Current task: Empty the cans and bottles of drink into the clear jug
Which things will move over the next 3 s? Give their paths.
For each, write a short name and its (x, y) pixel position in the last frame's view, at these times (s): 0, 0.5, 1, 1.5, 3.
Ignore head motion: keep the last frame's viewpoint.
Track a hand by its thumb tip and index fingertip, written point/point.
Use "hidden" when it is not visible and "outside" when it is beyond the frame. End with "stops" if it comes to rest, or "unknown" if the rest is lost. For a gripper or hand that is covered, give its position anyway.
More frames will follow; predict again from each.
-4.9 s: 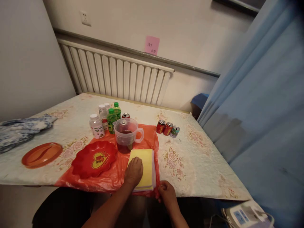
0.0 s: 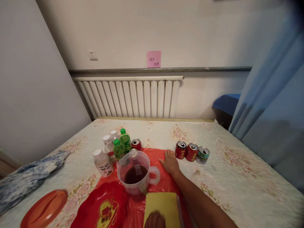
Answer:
right hand: (160, 159)/(166, 151) (160, 158)/(166, 150) (160, 159)/(164, 150) (164, 179)/(165, 165) (186, 216)/(183, 201)

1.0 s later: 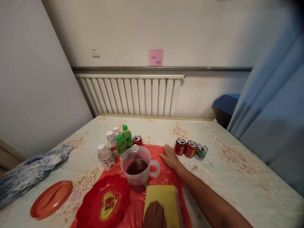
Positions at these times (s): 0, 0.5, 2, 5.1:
red drink can: (137, 140) (137, 140) (137, 140) (169, 163)
right hand: (160, 155)/(164, 147) (163, 173)/(164, 161) (183, 206)/(181, 194) (176, 167)/(174, 148)

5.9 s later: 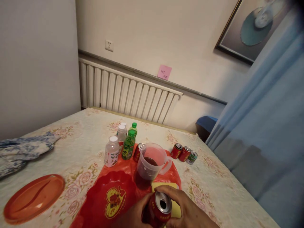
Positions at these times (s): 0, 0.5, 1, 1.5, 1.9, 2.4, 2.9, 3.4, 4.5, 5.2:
red drink can: (158, 210) (142, 195) (129, 181) (123, 176) (116, 173) (118, 175) (119, 176) (119, 177) stops
clear plastic jug: (150, 166) (150, 166) (150, 166) (151, 163) (147, 163) (156, 165) (155, 174) (154, 175) stops
left hand: outside/(165, 192) (137, 215)/(145, 183) (129, 194)/(132, 170) (124, 190)/(126, 169) (120, 185)/(118, 166) (122, 186)/(122, 167) (124, 187)/(123, 169) (125, 187)/(124, 169) (125, 188)/(124, 170) (125, 190)/(125, 170)
right hand: outside/(158, 190) (165, 204)/(160, 180) (176, 161)/(173, 160) (169, 155)/(168, 167) (165, 150)/(168, 160) (173, 144)/(179, 157) (168, 148)/(178, 162) (165, 148)/(176, 160) (158, 150)/(170, 158) (156, 150)/(169, 157)

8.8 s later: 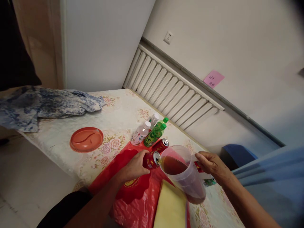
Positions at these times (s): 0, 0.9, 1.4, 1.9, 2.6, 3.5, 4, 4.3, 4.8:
red drink can: (152, 160) (152, 161) (152, 161) (151, 159) (151, 158) (153, 162) (163, 176) (170, 185) (204, 227)
clear plastic jug: (182, 173) (183, 173) (183, 174) (180, 171) (180, 161) (174, 159) stops
right hand: (193, 153)/(203, 165) (193, 154)/(203, 166) (193, 154)/(203, 165) (198, 154)/(204, 169) (204, 159)/(205, 167) (194, 165)/(190, 170) (182, 200)/(182, 198) (185, 218)/(186, 204) outside/(201, 211)

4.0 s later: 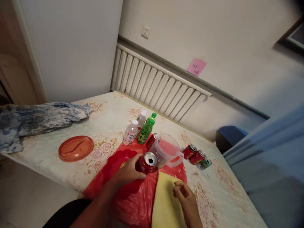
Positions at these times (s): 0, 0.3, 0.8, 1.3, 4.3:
red drink can: (153, 168) (160, 175) (193, 205) (219, 199) (213, 167)
right hand: (174, 186)/(175, 185) (177, 201)/(177, 189) (193, 220)/(191, 192) (218, 199)/(221, 192) (215, 182)/(214, 180)

